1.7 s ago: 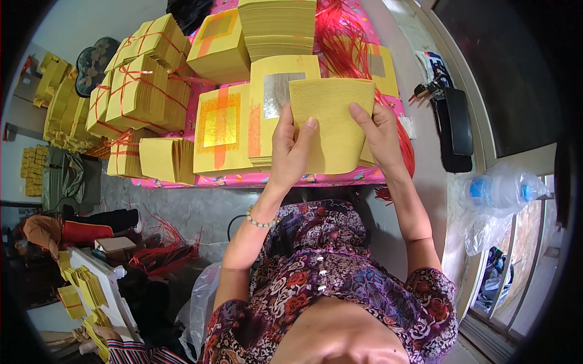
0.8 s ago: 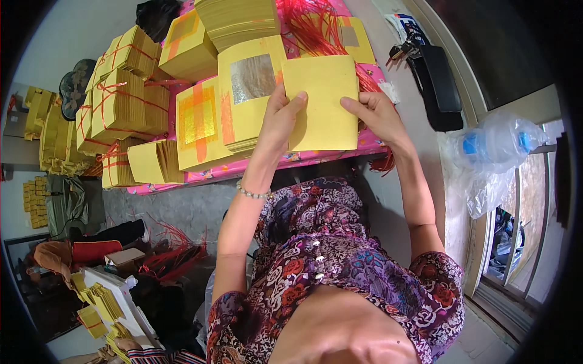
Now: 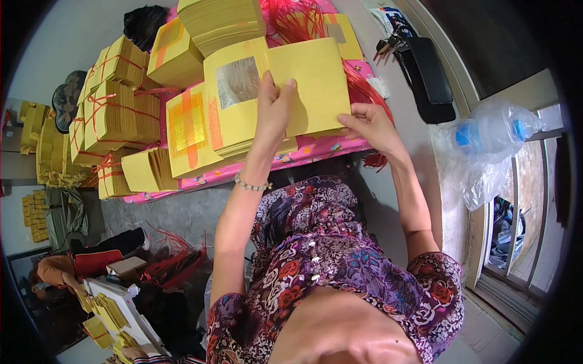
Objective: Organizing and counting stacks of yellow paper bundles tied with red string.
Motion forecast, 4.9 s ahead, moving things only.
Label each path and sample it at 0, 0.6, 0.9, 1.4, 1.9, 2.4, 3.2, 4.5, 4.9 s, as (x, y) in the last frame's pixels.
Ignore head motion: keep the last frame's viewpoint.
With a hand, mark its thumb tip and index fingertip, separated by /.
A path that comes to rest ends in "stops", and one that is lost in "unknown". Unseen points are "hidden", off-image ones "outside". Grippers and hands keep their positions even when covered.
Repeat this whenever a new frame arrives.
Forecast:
sheaf of yellow joss paper: (309, 86) (328, 100) (350, 75) (328, 101) (327, 104) (326, 104) (324, 104) (309, 86) (309, 86)
sheaf of yellow joss paper with silver foil: (237, 93) (237, 93) (237, 93) (237, 93) (237, 93) (237, 93) (237, 93) (248, 90) (248, 89)
left hand: (299, 81)/(298, 67) (315, 88)/(314, 73) (307, 91)/(308, 83) (336, 155)/(332, 129) (332, 161)/(332, 132) (329, 158)/(328, 131) (332, 156)/(336, 128) (260, 138)/(255, 125) (258, 136)/(259, 127)
right hand: (341, 113)/(336, 112) (353, 86)/(345, 88) (372, 70)/(363, 68) (343, 90)/(344, 90) (342, 93)/(347, 93) (339, 94)/(348, 93) (337, 100)/(344, 81) (291, 128)/(290, 118) (286, 120)/(288, 117)

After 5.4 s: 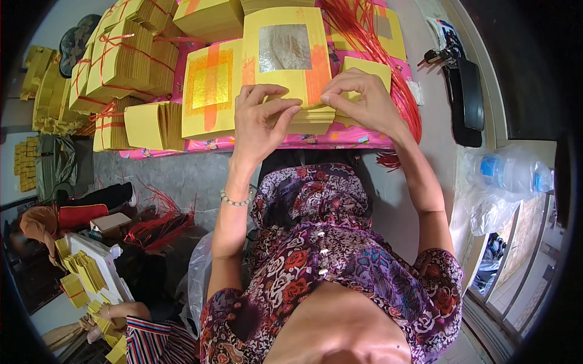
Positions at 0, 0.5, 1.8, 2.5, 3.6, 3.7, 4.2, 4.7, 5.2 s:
sheaf of yellow joss paper with silver foil: (285, 57) (285, 56) (284, 49) (327, 78) (324, 73) (325, 75) (330, 78) (333, 82) (324, 71)
right hand: (329, 98)/(331, 98) (327, 95)/(330, 91) (363, 28)/(350, 19) (325, 62)/(316, 46) (334, 67)/(334, 49) (333, 69)/(335, 48) (336, 77)/(342, 45) (338, 93)/(349, 52) (336, 51)/(330, 50)

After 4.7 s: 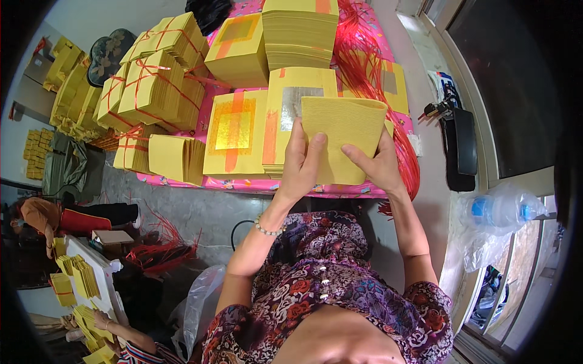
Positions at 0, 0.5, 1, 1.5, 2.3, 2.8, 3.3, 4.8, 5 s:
sheaf of yellow joss paper with silver foil: (342, 136) (335, 127) (333, 127) (331, 126) (356, 165) (372, 162) (382, 151) (367, 145) (367, 145)
left hand: (323, 133)/(321, 112) (321, 112)/(321, 97) (320, 111)/(323, 101) (318, 112)/(318, 96) (339, 153)/(340, 136) (361, 146)/(364, 133) (371, 132)/(372, 126) (368, 196)/(371, 174) (365, 197)/(371, 174)
right hand: (345, 149)/(356, 112) (345, 111)/(341, 108) (343, 110)/(336, 106) (347, 111)/(338, 115) (376, 163)/(370, 153) (388, 172)/(380, 167) (392, 172)/(385, 168) (382, 134)/(377, 133) (382, 134)/(377, 136)

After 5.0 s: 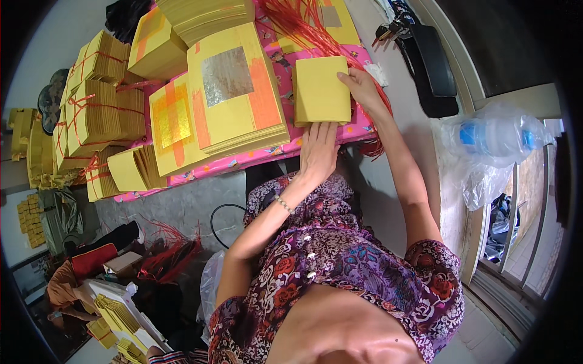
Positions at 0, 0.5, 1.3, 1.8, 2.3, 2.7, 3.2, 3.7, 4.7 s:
sheaf of yellow joss paper with silver foil: (322, 89) (322, 90) (322, 90) (321, 90) (322, 90) (319, 89) (318, 89) (318, 75) (318, 75)
left hand: (336, 146)/(334, 120) (329, 152)/(332, 121) (329, 147)/(326, 121) (331, 147)/(327, 116) (330, 143)/(326, 116) (328, 140)/(329, 118) (331, 141)/(334, 114) (302, 145)/(303, 134) (248, 129)/(248, 120)

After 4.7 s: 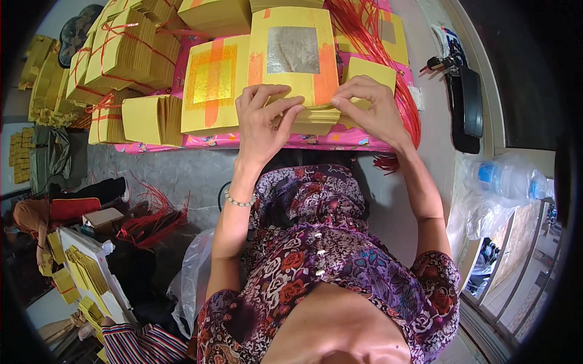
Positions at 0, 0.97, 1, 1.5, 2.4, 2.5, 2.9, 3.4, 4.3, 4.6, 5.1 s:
sheaf of yellow joss paper with silver foil: (292, 58) (293, 39) (296, 37) (319, 49) (319, 62) (320, 62) (322, 63) (328, 69) (335, 80) (322, 87) (331, 92)
left hand: (297, 108)/(299, 100) (277, 86)/(291, 62) (277, 85)/(291, 60) (308, 76)/(303, 63) (303, 50)/(305, 39) (303, 50)/(305, 39) (306, 53)/(304, 36) (315, 67)/(306, 42) (321, 81)/(311, 51) (315, 87)/(302, 56) (325, 88)/(319, 62)
right hand: (338, 102)/(339, 101) (336, 72)/(343, 39) (334, 72)/(345, 35) (318, 93)/(327, 41) (327, 59)/(328, 44) (327, 60)/(327, 44) (327, 65)/(331, 44) (331, 81)/(345, 45) (357, 76)/(354, 52) (365, 70)/(358, 61) (382, 84)/(378, 93)

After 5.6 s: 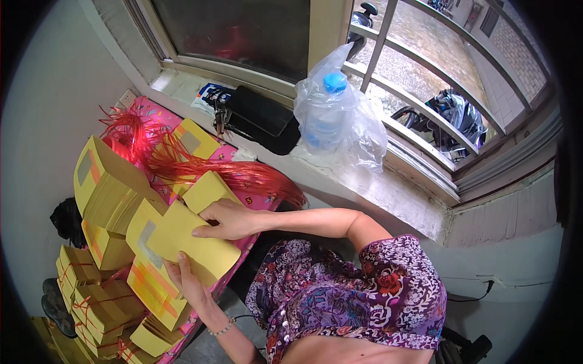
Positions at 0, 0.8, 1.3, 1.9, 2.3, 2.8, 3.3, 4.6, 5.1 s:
sheaf of yellow joss paper with silver foil: (193, 243) (178, 247) (190, 254) (176, 251) (172, 244) (189, 183) (215, 198) (220, 200) (220, 201)
left hand: (179, 253)/(169, 241) (167, 258)/(154, 246) (177, 262)/(164, 250) (164, 257)/(156, 244) (159, 251)/(152, 240) (183, 237)/(170, 229) (252, 236)/(231, 221) (257, 230)/(237, 213) (225, 209)/(199, 212)
right hand: (197, 236)/(214, 229) (212, 245)/(224, 241) (186, 230)/(189, 230) (172, 232)/(179, 232) (184, 240)/(188, 237) (209, 187)/(204, 183) (229, 195)/(231, 188) (228, 193)/(236, 178) (225, 188)/(232, 175)

